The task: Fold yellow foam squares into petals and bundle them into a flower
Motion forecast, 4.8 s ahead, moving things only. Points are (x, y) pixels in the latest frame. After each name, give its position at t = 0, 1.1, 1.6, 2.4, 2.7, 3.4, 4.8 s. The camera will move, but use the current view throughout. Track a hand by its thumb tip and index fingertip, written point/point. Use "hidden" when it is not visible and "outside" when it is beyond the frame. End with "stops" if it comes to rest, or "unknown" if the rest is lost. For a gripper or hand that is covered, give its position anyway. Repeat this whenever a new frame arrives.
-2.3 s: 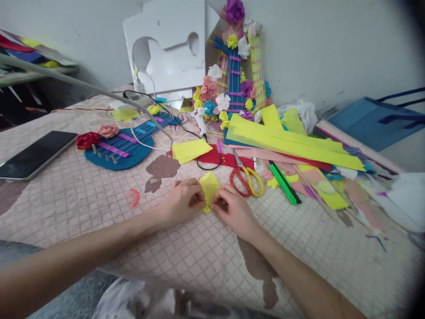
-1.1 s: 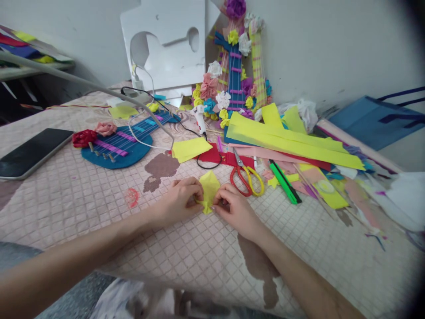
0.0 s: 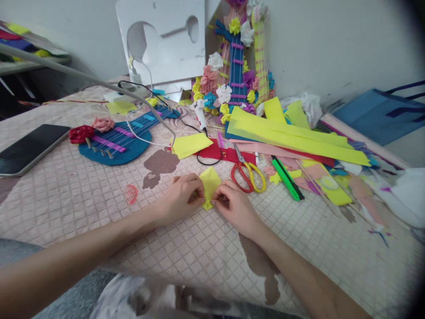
left hand: (201, 199)/(201, 199) (199, 206)/(202, 200) (202, 203)/(201, 200) (203, 201)/(206, 201) (204, 198)/(206, 200) (201, 174)/(201, 170) (203, 182)/(206, 171)
right hand: (215, 201)/(215, 203) (213, 210)/(213, 202) (210, 205)/(213, 202) (224, 199)/(218, 195) (218, 200)/(218, 196) (225, 188)/(224, 188) (231, 185)/(236, 175)

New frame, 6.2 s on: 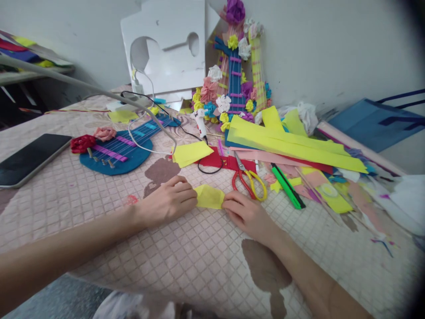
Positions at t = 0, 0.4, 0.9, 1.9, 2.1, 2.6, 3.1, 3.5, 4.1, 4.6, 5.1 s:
yellow foam square: (209, 197) (208, 204) (207, 203) (208, 203) (208, 202) (208, 202) (207, 202) (209, 201) (207, 203) (205, 203) (209, 208)
left hand: (195, 205)/(197, 208) (195, 219)/(197, 215) (192, 211)/(193, 213) (191, 207)/(191, 210) (191, 207)/(191, 211) (191, 207)/(190, 210) (191, 204)/(194, 208) (199, 207)/(195, 208) (187, 206)/(191, 203) (189, 203)/(192, 193) (217, 197)/(220, 193)
right hand: (229, 210)/(221, 209) (228, 209)/(221, 211) (225, 215)/(221, 216) (226, 212)/(225, 216) (226, 211)/(225, 216) (226, 212)/(226, 216) (226, 212)/(220, 212) (215, 208)/(220, 211) (228, 210)/(223, 210) (222, 207)/(221, 205) (234, 197)/(230, 198)

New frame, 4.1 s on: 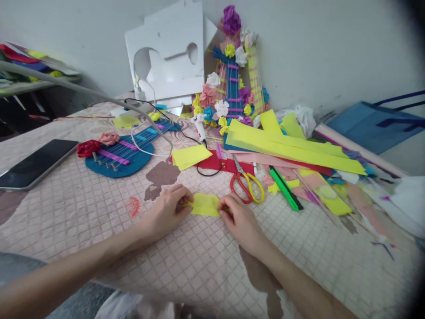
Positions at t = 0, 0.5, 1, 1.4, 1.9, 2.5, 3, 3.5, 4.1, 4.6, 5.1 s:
yellow foam square: (205, 205) (204, 205) (207, 210) (195, 199) (201, 199) (203, 206) (206, 208) (205, 205) stops
left hand: (186, 208)/(190, 205) (188, 205)/(191, 196) (216, 199)/(218, 195) (203, 185)/(202, 182) (192, 192)/(196, 185) (182, 206)/(192, 202) (189, 208)/(193, 212) (187, 206)/(190, 208) (190, 203)/(190, 206) stops
right hand: (225, 212)/(221, 212) (220, 209)/(219, 207) (231, 199)/(227, 199) (231, 201)/(227, 201) (223, 208)/(225, 204) (222, 209)/(217, 215) (223, 216)/(220, 218) (224, 215)/(222, 216) (222, 211)/(224, 215) stops

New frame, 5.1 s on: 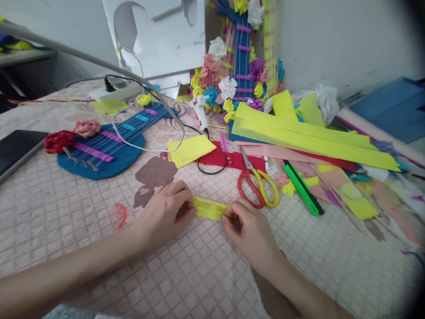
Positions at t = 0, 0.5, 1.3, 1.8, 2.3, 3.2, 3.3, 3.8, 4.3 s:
yellow foam square: (209, 209) (209, 209) (208, 209) (209, 210) (208, 210) (210, 206) (210, 206) (206, 205) (220, 210)
left hand: (190, 207)/(188, 212) (190, 207)/(188, 211) (194, 207)/(197, 211) (189, 207)/(200, 197) (194, 217)/(202, 208) (193, 199)/(196, 199) (193, 200)/(195, 200) (198, 206)/(202, 195) (219, 211)/(216, 214)
right hand: (229, 217)/(231, 223) (228, 217)/(230, 223) (224, 214)/(223, 217) (228, 215)/(223, 201) (228, 221)/(219, 218) (229, 207)/(227, 207) (229, 207)/(228, 208) (230, 208)/(224, 212) (228, 213)/(228, 209)

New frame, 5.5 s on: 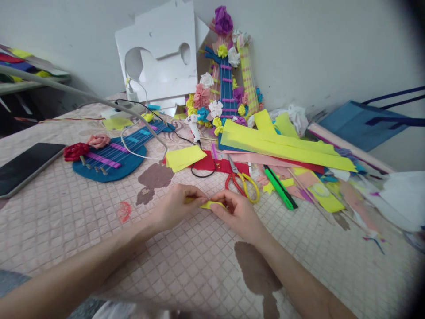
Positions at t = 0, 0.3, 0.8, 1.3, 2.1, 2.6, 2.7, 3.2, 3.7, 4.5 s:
yellow foam square: (209, 204) (207, 201) (211, 199) (220, 200) (268, 171) (277, 181) (281, 183) (285, 184) (273, 186) (273, 186)
green utility knife: (280, 188) (280, 188) (280, 188) (280, 188) (280, 188) (291, 182) (307, 181) (281, 190) (291, 186) (284, 189)
left hand: (206, 200)/(207, 205) (199, 196)/(199, 200) (204, 199)/(202, 201) (215, 195)/(216, 192) (262, 170)/(262, 171) (274, 181)/(270, 181) (274, 181)/(269, 179) (271, 180)/(268, 172) (234, 183)/(237, 179) (174, 164)/(174, 166)
right hand: (212, 207)/(212, 204) (217, 202)/(217, 207) (221, 201)/(221, 205) (225, 200)/(225, 205) (278, 187)/(283, 182) (291, 187)/(294, 181) (301, 184)/(306, 176) (279, 189)/(283, 181) (282, 177)/(279, 174) (230, 202)/(224, 202)

